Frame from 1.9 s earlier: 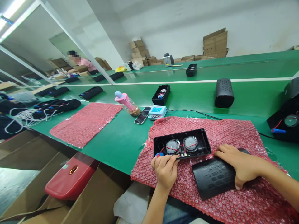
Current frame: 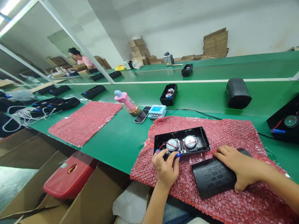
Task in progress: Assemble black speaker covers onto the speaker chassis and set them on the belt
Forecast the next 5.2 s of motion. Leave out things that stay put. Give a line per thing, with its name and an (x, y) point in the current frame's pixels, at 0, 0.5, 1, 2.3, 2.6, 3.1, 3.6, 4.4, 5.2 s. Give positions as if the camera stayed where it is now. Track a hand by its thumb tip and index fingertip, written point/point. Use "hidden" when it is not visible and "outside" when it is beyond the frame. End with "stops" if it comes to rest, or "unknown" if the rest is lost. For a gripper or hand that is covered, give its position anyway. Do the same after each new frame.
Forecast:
black patterned speaker cover: (220, 175) (230, 172) hidden (171, 140) (182, 138) (182, 141) (181, 142) (184, 143) (179, 134)
black speaker chassis with two drivers: (181, 144) (181, 145) (181, 143) (176, 157) (184, 153) (183, 154) (181, 155) (185, 152) (178, 143)
left hand: (176, 156)/(177, 154) (178, 155)/(172, 145) (179, 154)/(168, 144) (145, 147)/(149, 138) (160, 135)/(158, 128) (159, 135)/(160, 131) (160, 137)/(160, 134) (174, 155)/(176, 131) (172, 140)/(176, 125)
right hand: (241, 192)/(215, 161) (253, 196)/(219, 149) unknown

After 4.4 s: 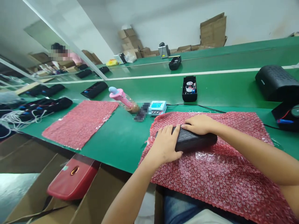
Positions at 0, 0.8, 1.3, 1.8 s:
black patterned speaker cover: (189, 139) (183, 130) (183, 129) (186, 133)
black speaker chassis with two drivers: (191, 148) (183, 140) (183, 138) (185, 145)
black speaker chassis with two drivers: (190, 88) (190, 88) (195, 87) (201, 89)
left hand: (179, 152)/(179, 127) (177, 137)/(179, 121) (175, 139)/(181, 117) (177, 151)/(181, 121)
right hand: (180, 126)/(186, 129) (201, 92)/(199, 85) (195, 100)/(198, 93) (191, 88)/(197, 89)

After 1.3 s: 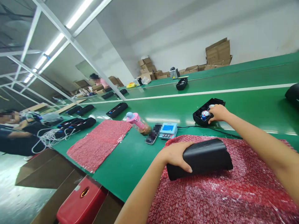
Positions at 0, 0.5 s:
black patterned speaker cover: (199, 159) (203, 167)
black speaker chassis with two drivers: (200, 172) (203, 182)
black speaker chassis with two drivers: (209, 112) (217, 115)
left hand: (191, 174)/(195, 144) (194, 191)/(196, 149)
right hand: (208, 121)/(211, 114) (204, 110)/(209, 110)

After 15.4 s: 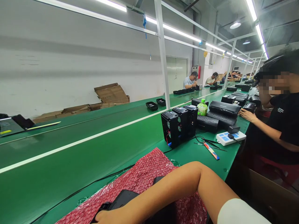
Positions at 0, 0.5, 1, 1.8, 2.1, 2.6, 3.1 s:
black patterned speaker cover: hidden hidden outside (104, 191) (98, 222) outside outside

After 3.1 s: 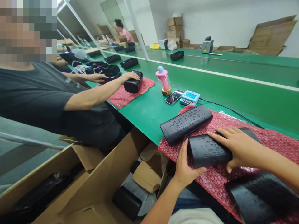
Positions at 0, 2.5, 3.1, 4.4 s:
black patterned speaker cover: (186, 124) (186, 124) (186, 124) (183, 118)
black patterned speaker cover: (221, 148) (220, 151) (221, 145) (222, 156)
left hand: (206, 170)/(186, 140) (208, 177)/(188, 144) (203, 159)/(188, 140) (182, 119)/(180, 110)
right hand: (228, 167)/(208, 134) (217, 144)/(211, 130) (227, 157)/(215, 136) (223, 142)/(216, 137)

